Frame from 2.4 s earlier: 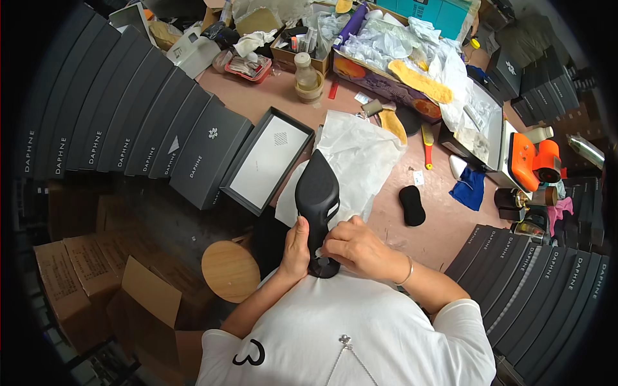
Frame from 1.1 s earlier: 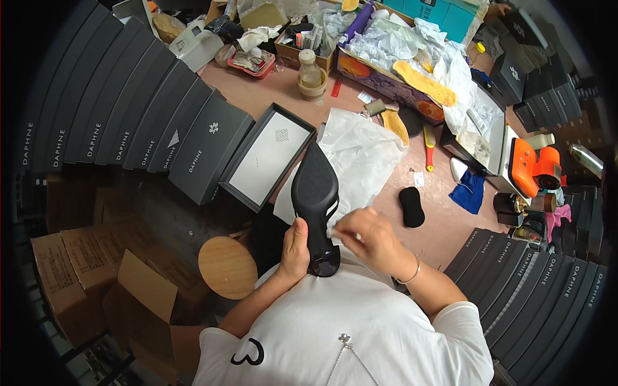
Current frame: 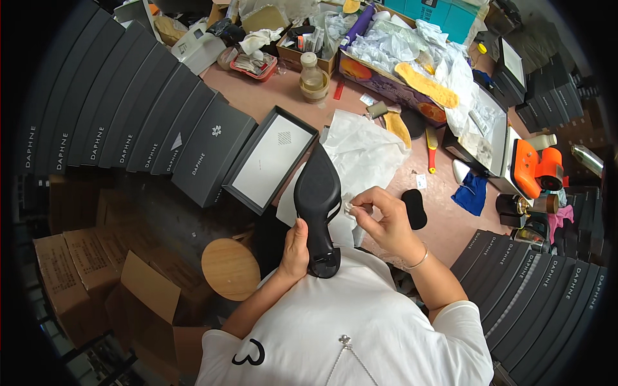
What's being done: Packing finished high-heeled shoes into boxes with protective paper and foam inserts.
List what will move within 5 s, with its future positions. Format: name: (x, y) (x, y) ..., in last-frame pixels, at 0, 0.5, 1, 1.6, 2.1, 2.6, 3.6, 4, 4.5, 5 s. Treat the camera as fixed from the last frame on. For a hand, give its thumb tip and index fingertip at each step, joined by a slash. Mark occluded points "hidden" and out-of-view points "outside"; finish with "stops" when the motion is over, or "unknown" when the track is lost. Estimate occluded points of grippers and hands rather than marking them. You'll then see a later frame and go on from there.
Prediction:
black pointed high-heeled shoe: (317, 207) (317, 210) (317, 205) (320, 210) (320, 209) (285, 177) (277, 174) (289, 165) (299, 164) (302, 169)
translucent cleaning strip: (349, 208) (322, 252) (342, 207) (323, 249) (319, 251) (356, 200) (317, 205) (439, 158) (385, 213) (422, 173)
left hand: (298, 219)/(327, 225) (299, 218)/(325, 219) (296, 214)/(325, 220) (302, 216)/(331, 220) (298, 215)/(326, 217) (264, 174)/(294, 171) (272, 181)/(291, 178) (256, 169)/(302, 176) (269, 174)/(309, 164) (270, 172)/(314, 166)
right hand: (355, 212)/(356, 206) (331, 252)/(327, 247) (347, 216)/(347, 204) (335, 255)/(327, 247) (328, 249)/(323, 245) (364, 202)/(364, 201) (330, 214)/(323, 207) (457, 142)/(460, 138) (345, 253)/(339, 247) (447, 149)/(449, 143)

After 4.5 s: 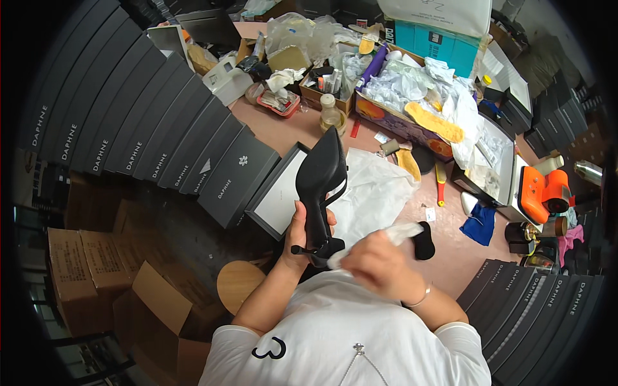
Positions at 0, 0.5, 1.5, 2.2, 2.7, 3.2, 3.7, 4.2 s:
black pointed high-heeled shoe: (317, 194) (319, 198) (332, 181) (341, 171) (328, 184) (328, 187) (334, 178) (337, 177)
translucent cleaning strip: (388, 237) (425, 204) (420, 191) (373, 225) (354, 241) (349, 237) (428, 212) (425, 196)
left hand: (291, 200)/(326, 195) (291, 199)/(330, 196) (325, 182)/(334, 192) (350, 181)/(350, 193) (339, 194)/(339, 204) (339, 198)/(340, 211) (339, 189)/(343, 203) (338, 182)/(345, 194)
right hand: (351, 272)/(347, 265) (449, 182)/(450, 176) (425, 179)/(428, 177) (375, 240)/(378, 227) (357, 253)/(355, 242) (353, 251)/(350, 240) (444, 183)/(446, 178) (420, 239)/(426, 224)

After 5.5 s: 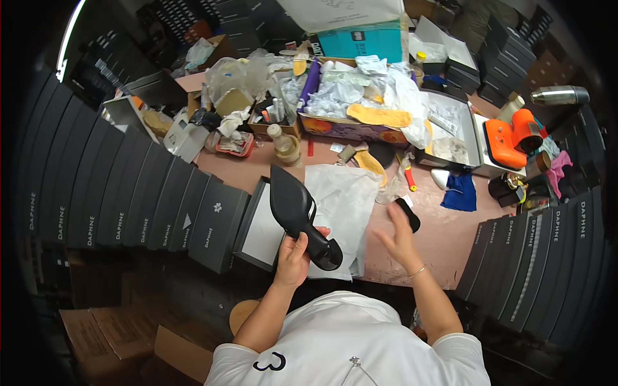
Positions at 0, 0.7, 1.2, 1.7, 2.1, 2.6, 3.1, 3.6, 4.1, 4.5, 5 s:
black pointed high-heeled shoe: (300, 219) (411, 266) (387, 264) (362, 313) (382, 301) (403, 279) (414, 275) (405, 228) (396, 226) (396, 226) (392, 231)
white shoe dust bag: (340, 210) (340, 210) (341, 229) (334, 267) (373, 301) (411, 286) (416, 275) (403, 228) (397, 224) (397, 224) (391, 228)
grey shoebox base: (348, 271) (348, 271) (348, 271) (348, 271) (348, 271) (348, 271) (348, 271) (337, 224) (336, 225) (326, 224) (326, 224)
white ribbed foam sheet: hidden hidden hidden (348, 227) (348, 227) (348, 227) (348, 227) (348, 227) (348, 227) (322, 229) (334, 229)
left hand: (302, 232)/(315, 223) (289, 272)/(296, 245) (314, 233)/(318, 224) (328, 323)/(334, 321) (360, 360)/(371, 360) (407, 264)/(409, 261) (390, 308)/(393, 293) (311, 263)/(313, 271) (308, 255)/(309, 256) (299, 258)/(299, 254) (334, 251)/(332, 234)
right hand: (377, 229)/(389, 205) (418, 297)/(398, 282) (418, 309)/(374, 276) (354, 333)/(341, 312) (382, 312)/(377, 288) (406, 323)/(416, 306) (445, 282)/(444, 274) (373, 243)/(380, 212) (331, 250)/(339, 245) (327, 263)/(325, 248) (394, 224)/(400, 201)

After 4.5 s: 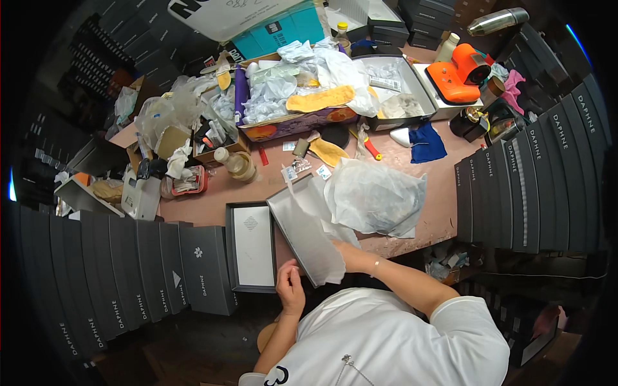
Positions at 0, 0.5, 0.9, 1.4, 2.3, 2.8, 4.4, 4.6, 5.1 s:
black pointed high-heeled shoe: (377, 199) (376, 206) (407, 224) (352, 257) (312, 221) (307, 226) hidden hidden hidden
white shoe dust bag: (377, 197) (373, 203) (392, 234) (341, 263) (310, 222) (305, 225) hidden hidden hidden
grey shoebox base: (309, 229) (309, 229) (309, 229) (309, 229) (309, 229) (309, 229) (493, 168) hidden hidden
grey DAPHNE shoebox lid: (252, 246) (252, 246) (252, 246) (252, 246) (252, 246) (252, 246) (443, 112) hidden hidden
white ribbed foam sheet: (309, 236) (319, 229) (319, 217) (319, 217) (335, 222) (346, 210) hidden hidden hidden
left hand: (297, 270)/(295, 265) (327, 247)/(318, 231) (365, 226)/(376, 230) (322, 240)/(316, 208) (334, 233)/(306, 218) (315, 241)/(296, 228) (365, 191)/(401, 167) unknown
right hand: (325, 262)/(317, 248) (374, 198)/(372, 174) (428, 226)/(420, 208) (409, 264)/(398, 241) (341, 234)/(337, 236) (379, 232)/(379, 224) (448, 313)/(515, 226) unknown

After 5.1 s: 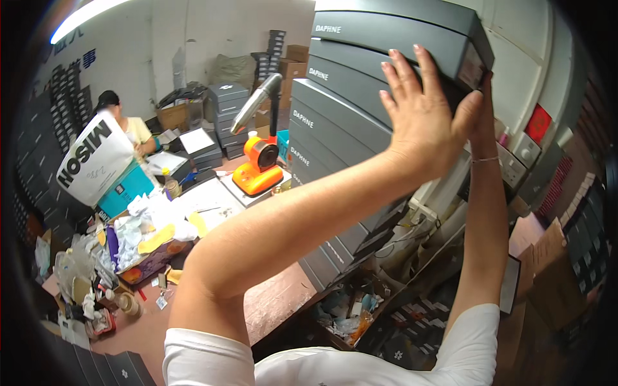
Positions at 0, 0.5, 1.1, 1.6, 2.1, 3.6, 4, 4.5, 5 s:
grey shoebox base: hidden hidden (158, 382) (189, 343) (183, 336) stops
grey DAPHNE shoebox lid: outside outside (149, 377) (176, 337) (156, 380) (107, 363) stops
white shoe dust bag: hidden hidden hidden hidden hidden (168, 348) (172, 368) (128, 354) (132, 346)
black pointed high-heeled shoe: hidden hidden hidden hidden hidden (168, 351) (165, 341) (174, 309) (172, 366)
left hand: (475, 103)/(409, 52) (289, 329)/(284, 306) outside (172, 355)/(182, 358) (132, 370)/(137, 372) (162, 366)/(166, 363) (156, 365)/(162, 357) (100, 368)/(107, 363) (161, 347)/(187, 359)
right hand: (488, 74)/(461, 63) (455, 259)/(438, 225) (173, 375)/(171, 359) (201, 337)/(207, 339) (203, 350)/(193, 337) (169, 357)/(173, 351) (158, 384)/(152, 375) (190, 322)/(199, 316) (173, 344)/(172, 335)

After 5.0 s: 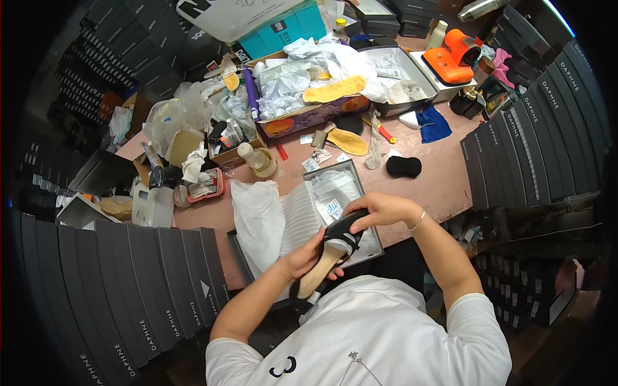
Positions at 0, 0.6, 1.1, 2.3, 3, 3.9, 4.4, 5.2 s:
black pointed high-heeled shoe: (328, 256) (322, 255) (321, 257) (311, 249) (315, 249) (327, 262) (329, 264) (312, 249)
white paper stuffing wad: (337, 247) (325, 245) (315, 243) (304, 238) (332, 216) stops
thin white toe insert: hidden hidden hidden (303, 232) (328, 199) (328, 199) (328, 199) (336, 193)
left hand: (321, 228)/(346, 247) (298, 242)/(328, 237) (296, 246)/(325, 238) (283, 239)/(314, 236) (288, 245)/(309, 234) (299, 220)/(311, 220) (301, 219)/(315, 216) (292, 245)/(321, 240)
right hand: (353, 228)/(347, 214) (319, 250)/(307, 222) (322, 260)/(314, 236) (330, 231)/(331, 210) (291, 251)/(301, 240) (314, 272)/(317, 257) (329, 293)/(320, 268) (349, 201)/(347, 196)

